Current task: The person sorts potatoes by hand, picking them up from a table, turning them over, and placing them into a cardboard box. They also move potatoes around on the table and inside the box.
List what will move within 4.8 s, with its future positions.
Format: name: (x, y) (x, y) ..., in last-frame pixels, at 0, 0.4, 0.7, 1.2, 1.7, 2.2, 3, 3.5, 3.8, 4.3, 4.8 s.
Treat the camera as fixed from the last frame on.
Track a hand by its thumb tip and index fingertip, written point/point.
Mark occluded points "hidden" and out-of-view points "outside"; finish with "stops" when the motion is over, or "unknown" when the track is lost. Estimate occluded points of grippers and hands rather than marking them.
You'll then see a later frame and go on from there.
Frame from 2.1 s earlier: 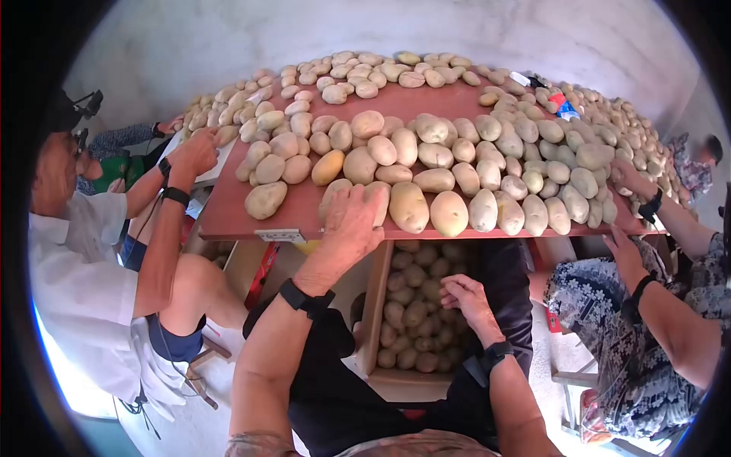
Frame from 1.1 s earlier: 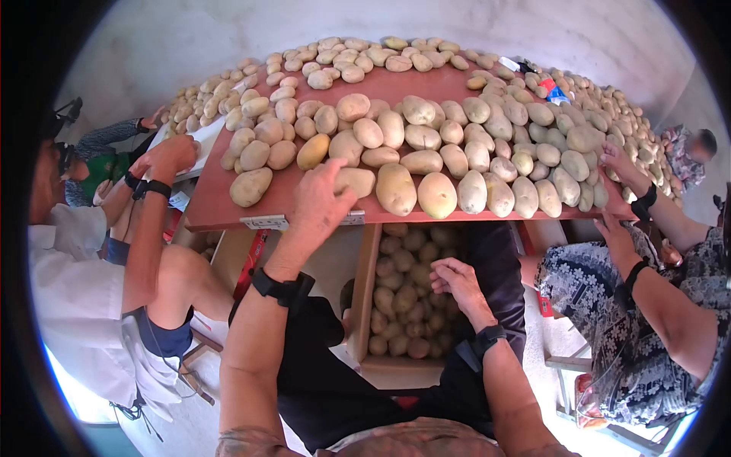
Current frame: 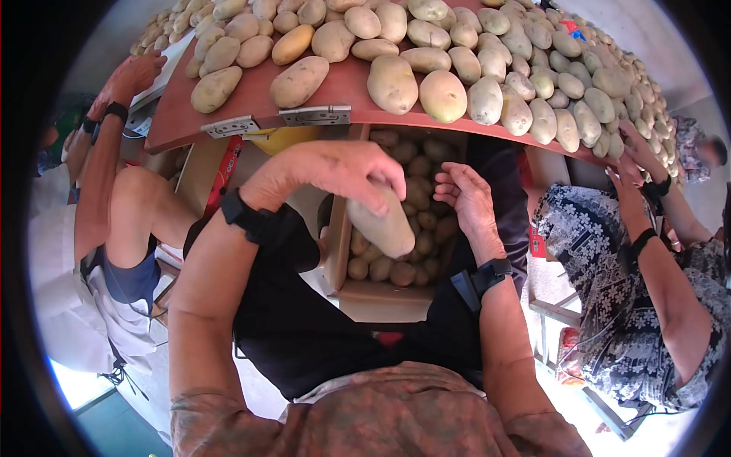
long tan potato: (382, 221) (373, 243) stops
large pinkish-tan potato: (299, 82) (299, 82) (299, 82) (308, 77) (310, 76) (396, 155) (371, 270) stops
large oval tan potato: (392, 83) (392, 83) (392, 83) (392, 83) (392, 83) (392, 83) (392, 83) (397, 82) (383, 74) (413, 263) (413, 263)
left hand: (384, 205)/(395, 191) (399, 147)/(403, 148) (314, 26)/(325, 19) (318, 75)/(307, 53) (312, 95)/(310, 53) (384, 181)/(421, 139) (390, 87)/(390, 80) (414, 120)/(411, 66) (399, 91)/(405, 56) (408, 224)/(413, 207) (395, 29)/(408, 29)
right hand: (455, 166)/(443, 165) (450, 169)/(441, 168) (449, 171)/(438, 169) (449, 172)/(439, 170) (449, 173)/(439, 171) (447, 174)/(436, 172) (445, 172)/(434, 174) (443, 179)/(433, 179) stops

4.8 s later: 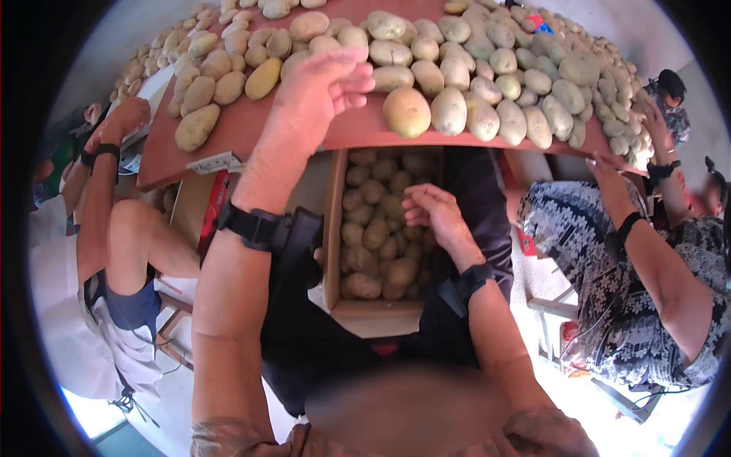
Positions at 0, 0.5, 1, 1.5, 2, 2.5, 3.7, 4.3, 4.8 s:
round yellow-pink potato: (407, 112) (407, 112) (406, 113) (398, 103) (409, 209) (429, 256) stops
pale greenish potato: (448, 111) (448, 111) (448, 111) (448, 111) (448, 111) (448, 111) (442, 116) (438, 110) (428, 234)
left hand: (346, 58)/(360, 55) (362, 76)/(368, 71) (393, 81)/(393, 75) (390, 69)/(386, 68) (370, 59)/(372, 56) (374, 60)/(378, 58) (406, 92)/(409, 86) (391, 73)/(394, 69) (392, 63)/(396, 63)
right hand: (415, 191)/(406, 193) (418, 188)/(411, 188) (424, 123)/(425, 96) (398, 128)/(387, 88) (411, 233)/(386, 196) (421, 259)/(414, 240) (458, 128)/(460, 95) (431, 129)/(422, 97) (426, 259)/(405, 227)

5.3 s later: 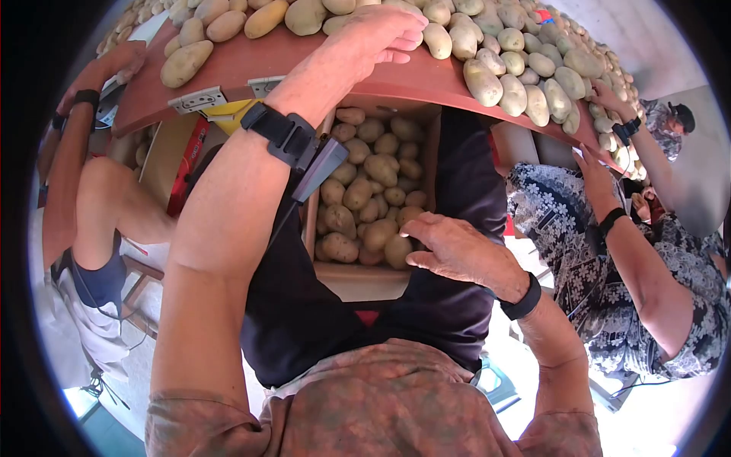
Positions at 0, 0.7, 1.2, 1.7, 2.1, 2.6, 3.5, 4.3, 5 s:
oval cream potato: (512, 96) (512, 96) (512, 96) (512, 96) (512, 96) (512, 96) (512, 96) (510, 84) (513, 41)
left hand: (416, 21)/(419, 27) (412, 20)/(418, 23) (402, 25)/(405, 30) (408, 45)/(411, 47) (414, 54)/(420, 55) (431, 72)/(433, 66) (477, 101)/(485, 80) (505, 119)/(528, 88) (516, 43)/(499, 20)
right hand: (413, 260)/(408, 233) (439, 313)/(436, 288) (450, 316)/(451, 290) (460, 313)/(461, 285) (461, 303)/(462, 271) (504, 125)/(511, 120) (539, 133)/(540, 130) (542, 131)/(557, 125) (536, 140)/(532, 135)

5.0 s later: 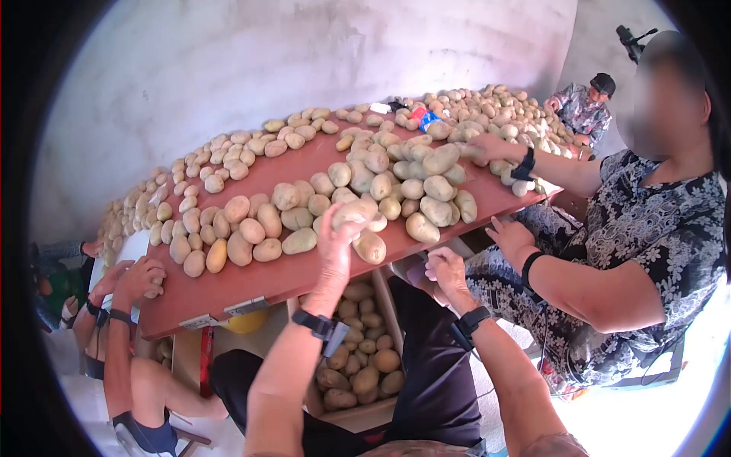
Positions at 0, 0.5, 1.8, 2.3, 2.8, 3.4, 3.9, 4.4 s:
blemished cream potato: (369, 246) (369, 246) (369, 246) (369, 246) (369, 246) (369, 246) (359, 239) (355, 283)
oval cream potato: (354, 215) (326, 277) (341, 324) (343, 337) hidden hidden hidden hidden
left hand: (351, 220)/(342, 203) (303, 270)/(319, 269) (336, 310)/(339, 317) (347, 324)/(343, 333) (357, 305)/(357, 308) (355, 284)/(356, 277) (371, 259)/(376, 238) (335, 277)/(338, 267)
right hand: (431, 257)/(428, 254) (391, 246)/(387, 234) (378, 235)/(378, 232) (372, 235)/(377, 232) stops

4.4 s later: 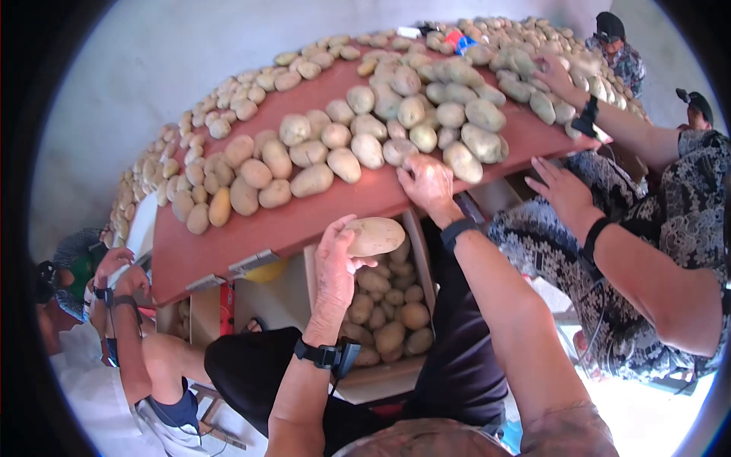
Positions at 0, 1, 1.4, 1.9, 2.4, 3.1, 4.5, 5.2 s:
blemished cream potato: (373, 236) (381, 299) (406, 288) (404, 286) stops
elongated beige potato: (312, 181) (312, 181) (312, 181) (312, 181) (316, 179) (335, 196) (381, 308) hidden
left hand: (347, 231)/(354, 216) (377, 269)/(378, 274) (415, 297)/(406, 286) (401, 265)/(399, 256) (333, 194)/(316, 167) (343, 203)/(327, 179) (381, 308)/(375, 295) (362, 228)/(360, 220)

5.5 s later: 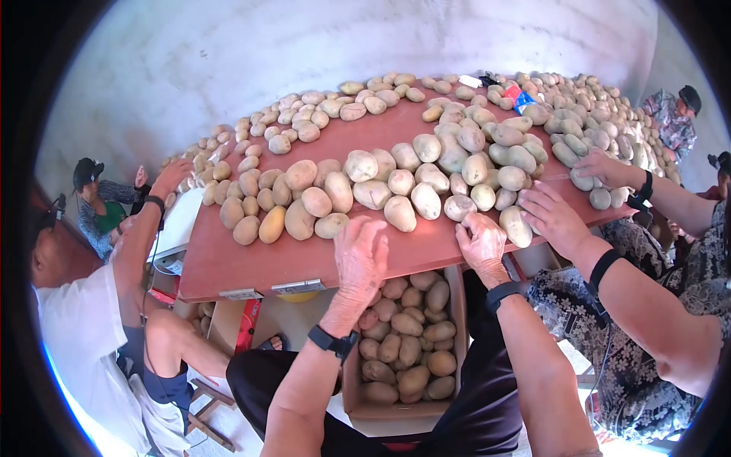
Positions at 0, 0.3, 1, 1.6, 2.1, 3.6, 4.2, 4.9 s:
knobbly pale potato: (361, 166) (361, 166) (363, 171) (372, 251) (381, 261) (405, 323) hidden hidden
left hand: (383, 239)/(382, 224) (363, 203)/(351, 175) (370, 190)/(371, 171) (383, 280)/(382, 244) (391, 284)/(394, 253) (418, 341)/(418, 329) (331, 210)/(331, 197) (327, 211)/(316, 184)

